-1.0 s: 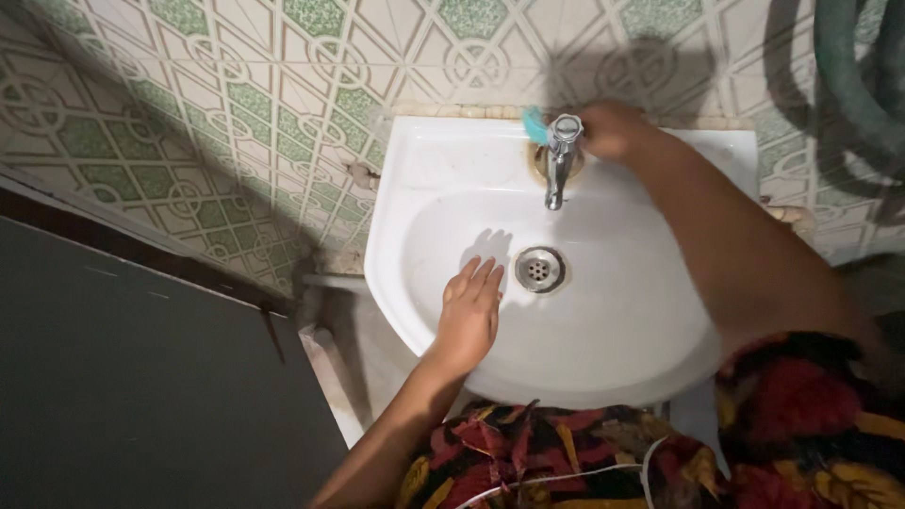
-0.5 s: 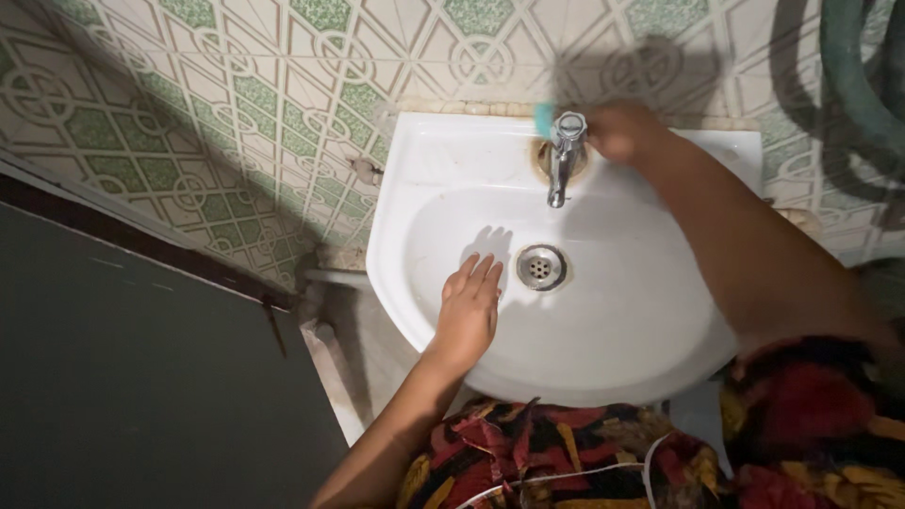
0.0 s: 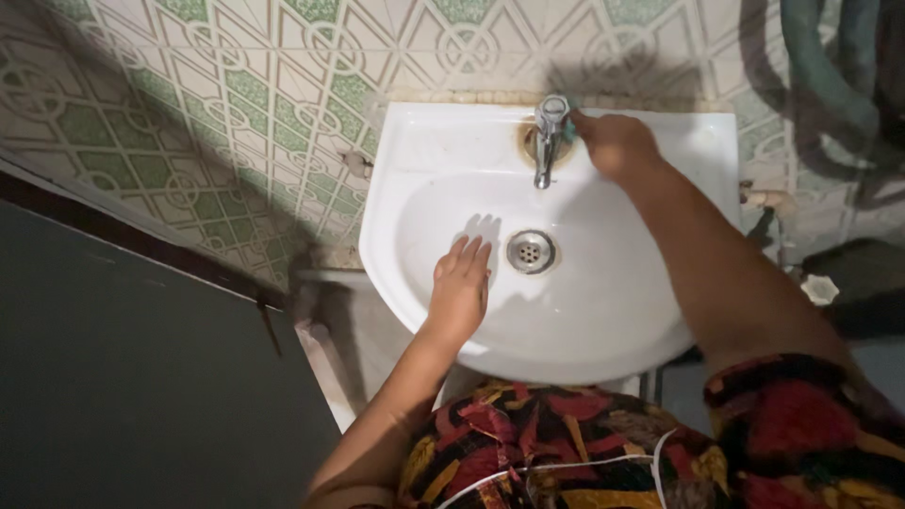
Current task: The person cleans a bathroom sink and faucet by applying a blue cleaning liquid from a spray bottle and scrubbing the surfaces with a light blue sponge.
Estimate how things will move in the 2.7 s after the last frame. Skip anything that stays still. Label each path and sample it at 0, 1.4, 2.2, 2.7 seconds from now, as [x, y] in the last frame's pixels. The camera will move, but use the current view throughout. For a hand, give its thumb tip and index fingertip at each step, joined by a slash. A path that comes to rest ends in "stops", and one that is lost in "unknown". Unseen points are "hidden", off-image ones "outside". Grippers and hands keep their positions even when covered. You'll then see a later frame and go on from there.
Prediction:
light blue sponge: [568, 129] [528, 126] [509, 136] [512, 182]
right hand: [587, 132]/[576, 123] [535, 164]/[539, 138] [521, 174]/[518, 140] [533, 226]/[522, 189]

